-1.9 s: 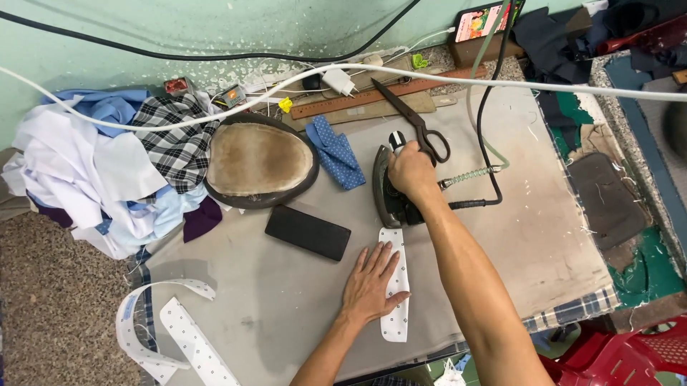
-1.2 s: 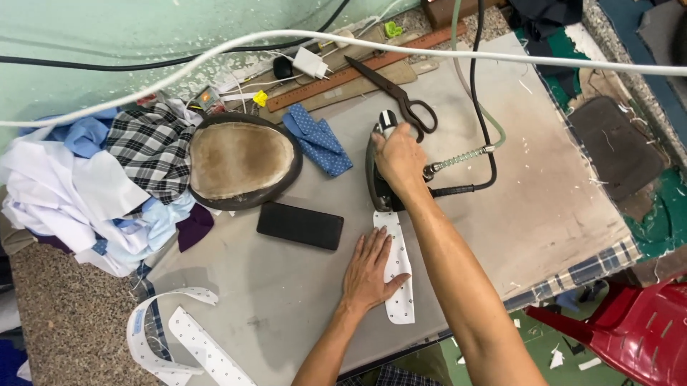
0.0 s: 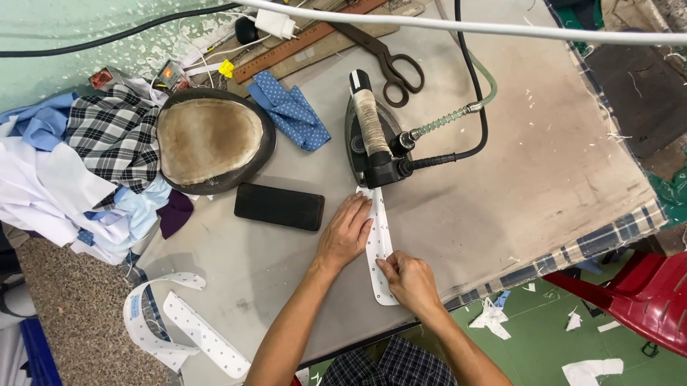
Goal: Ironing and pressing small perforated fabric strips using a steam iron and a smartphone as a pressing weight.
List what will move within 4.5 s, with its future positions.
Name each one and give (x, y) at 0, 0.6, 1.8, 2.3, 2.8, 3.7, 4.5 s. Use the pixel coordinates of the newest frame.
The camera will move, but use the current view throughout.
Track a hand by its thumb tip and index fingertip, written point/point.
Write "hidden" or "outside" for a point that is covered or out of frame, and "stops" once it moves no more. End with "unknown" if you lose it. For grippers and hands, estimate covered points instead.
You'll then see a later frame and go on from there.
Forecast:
steam iron: (371, 137) (371, 137) (371, 137) (371, 137) (371, 137) (371, 137) (383, 175)
left hand: (373, 219)/(373, 201) (392, 252)/(389, 222) (388, 254)/(388, 225) (388, 254)/(389, 224) (390, 256)/(388, 225) (397, 269)/(392, 240) (404, 291)/(395, 258)
right hand: (382, 263)/(387, 271) (391, 267)/(391, 271) (390, 269)/(390, 277) (390, 271)/(397, 277) (392, 270)/(393, 281) (379, 156)/(377, 151) (370, 171)/(378, 134)

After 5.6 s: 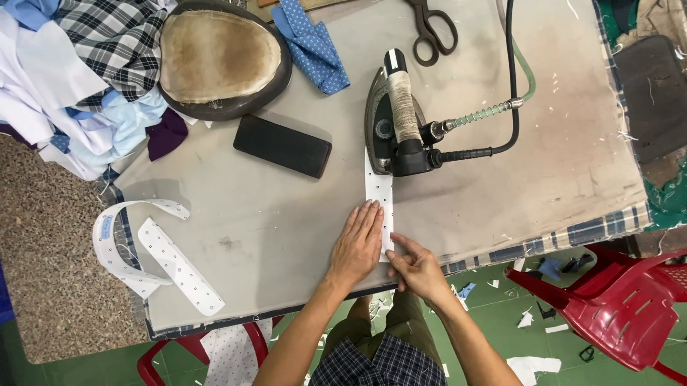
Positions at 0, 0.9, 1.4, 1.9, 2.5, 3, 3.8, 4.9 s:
steam iron: (396, 121) (396, 121) (396, 121) (396, 121) (396, 121) (392, 121) (398, 188) (392, 172)
white dotted fabric strip: (379, 202) (380, 202) (379, 202) (380, 202) (380, 201) (377, 207) (370, 216) (377, 212)
left hand: (380, 233)/(384, 209) (383, 228)/(390, 207) (386, 236)/(394, 215) (388, 245)/(396, 224) (387, 245)/(395, 224) (396, 279)/(396, 251) stops
right hand: (389, 253)/(391, 240) (391, 249)/(388, 260) (392, 250)/(390, 258) (394, 254)/(394, 260) (395, 255)/(394, 263) (394, 152)/(403, 117) (382, 155)/(403, 162) (374, 139)/(394, 148)

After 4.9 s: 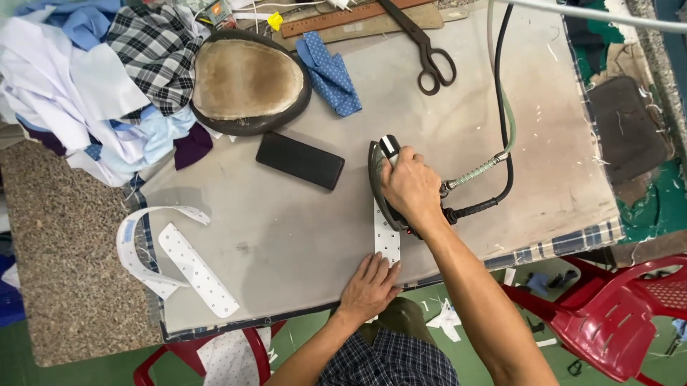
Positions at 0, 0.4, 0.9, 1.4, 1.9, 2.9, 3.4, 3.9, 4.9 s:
steam iron: (399, 188) (400, 208) (396, 275) (400, 259) (398, 257) (398, 258) (399, 259) (403, 253) (495, 171)
black smartphone-like pressing block: (299, 160) (299, 160) (299, 160) (299, 160) (309, 190) (309, 209) (310, 210) (326, 227) (396, 221)
white dotted fabric strip: (385, 223) (383, 227) (387, 213) (383, 202) stops
left hand: (403, 288)/(399, 262) (381, 269)/(384, 244) (388, 201)/(397, 169) (369, 182)/(375, 150) (321, 212)/(330, 180) (321, 225)/(322, 192) (322, 224)/(323, 192) (338, 241)/(332, 205) (412, 228)/(390, 205)
right hand: (387, 157)/(403, 166) (387, 181)/(404, 189) (386, 259)/(407, 269) (388, 236)/(409, 253) (392, 240)/(412, 254) (393, 240)/(411, 253) (394, 243)/(414, 246) (391, 234)/(411, 247) (497, 197)/(526, 156)

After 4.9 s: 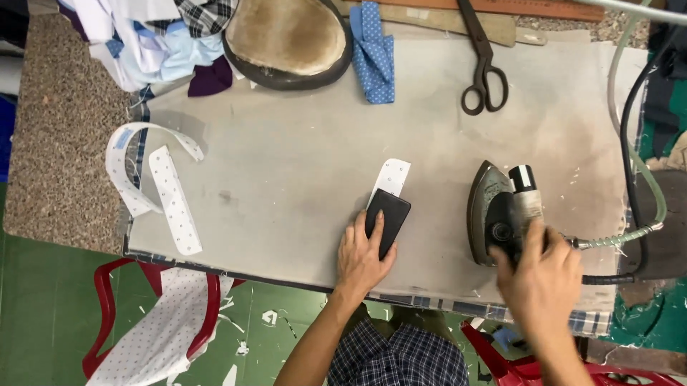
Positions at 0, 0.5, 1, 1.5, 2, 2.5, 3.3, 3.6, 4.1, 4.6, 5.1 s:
steam iron: (502, 220) (499, 224) (497, 226) (496, 223) (497, 224) (490, 228) (401, 216) (400, 223) (395, 234) (397, 249) (470, 280)
black smartphone-like pressing block: (381, 231) (331, 252) (246, 195) (246, 195) (246, 195) (246, 195) (246, 195) (246, 195) (246, 195) (282, 203) (365, 234)
white dotted fabric strip: (385, 187) (385, 187) (370, 208) (362, 206) (337, 233) (336, 232) (333, 232) (332, 232) (320, 229) (314, 237) (314, 237)
left hand: (394, 243)/(381, 212) (349, 267)/(334, 239) (332, 256)/(317, 220) (365, 233)/(342, 201) (374, 265)/(368, 239) (397, 253)/(387, 230) (378, 265)/(367, 242) (330, 248)/(309, 220) (317, 243)/(294, 216) (294, 223)/(291, 190) (366, 251)/(385, 229)
right hand: (491, 248)/(539, 218) (511, 211)/(540, 184) (507, 214)/(534, 186) (498, 234)/(532, 206) (492, 276)/(529, 243) (494, 213)/(506, 199) (377, 227)/(395, 209) (380, 239)/(395, 220) (375, 252)/(388, 232) (375, 266)/(388, 248) (445, 289)/(464, 273)

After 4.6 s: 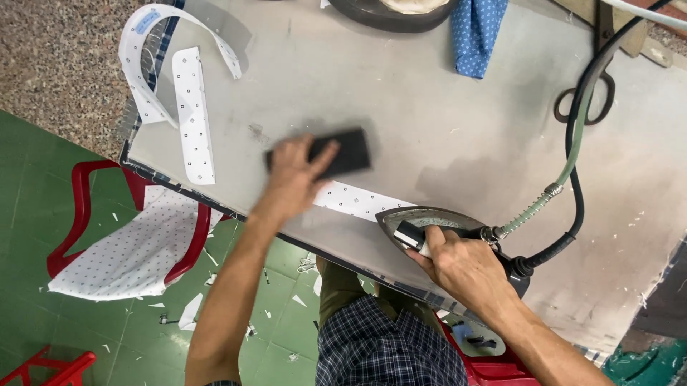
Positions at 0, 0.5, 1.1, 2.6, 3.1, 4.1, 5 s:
steam iron: (445, 247) (507, 298) (557, 277) (550, 230) (550, 231) (529, 234) (341, 204)
black smartphone-like pressing block: (320, 157) (408, 219) (421, 233) (412, 216) (364, 101) stops
white dotted fabric strip: (367, 204) (367, 204) (367, 204) (367, 204) (376, 207) (359, 209) (343, 184)
left hand: (328, 183)/(338, 145) (406, 238)/(438, 222) (431, 270)/(450, 235) (414, 241)/(443, 220) (364, 210)/(364, 186) (352, 243)/(347, 202) (266, 206)/(244, 175)
right hand: (415, 258)/(434, 242) (479, 301)/(500, 288) (562, 320)/(580, 285) (546, 211)/(572, 215) (543, 215)/(571, 213) (539, 296)/(570, 256) (301, 208)/(329, 198)

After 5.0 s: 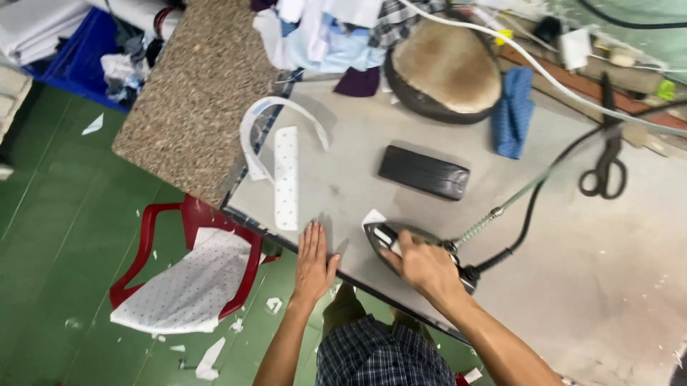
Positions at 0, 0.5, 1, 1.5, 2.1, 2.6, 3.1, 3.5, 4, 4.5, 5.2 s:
steam iron: (415, 255) (425, 272) (572, 320) (570, 300) (569, 280) (567, 285) (469, 292) (399, 233) (412, 253) (534, 304) (578, 302)
black smartphone-like pressing block: (424, 173) (424, 173) (434, 197) (439, 215) (439, 215) (439, 215) (421, 192) (320, 175) (325, 212) (452, 286) (404, 228)
white dotted fabric strip: (286, 178) (286, 178) (286, 178) (286, 178) (309, 214) (381, 242) (368, 219) stops
left hand: (339, 254)/(324, 227) (376, 207)/(368, 176) (421, 213)/(442, 189) (350, 237)/(331, 207) (309, 278)/(336, 261) (429, 294)/(431, 288) (415, 215)/(428, 191) (333, 189)/(328, 168) (334, 227)/(333, 196) (418, 293)/(445, 275) (373, 239)/(399, 216)
right hand: (384, 257)/(403, 250) (399, 266)/(419, 261) (579, 296)/(595, 314) (581, 270)/(598, 293) (581, 249)/(598, 269) (584, 266)/(591, 264) (451, 294)/(468, 272) (371, 230)/(392, 225) (383, 244)/(403, 243) (532, 289)/(552, 297) (537, 325)/(574, 305)

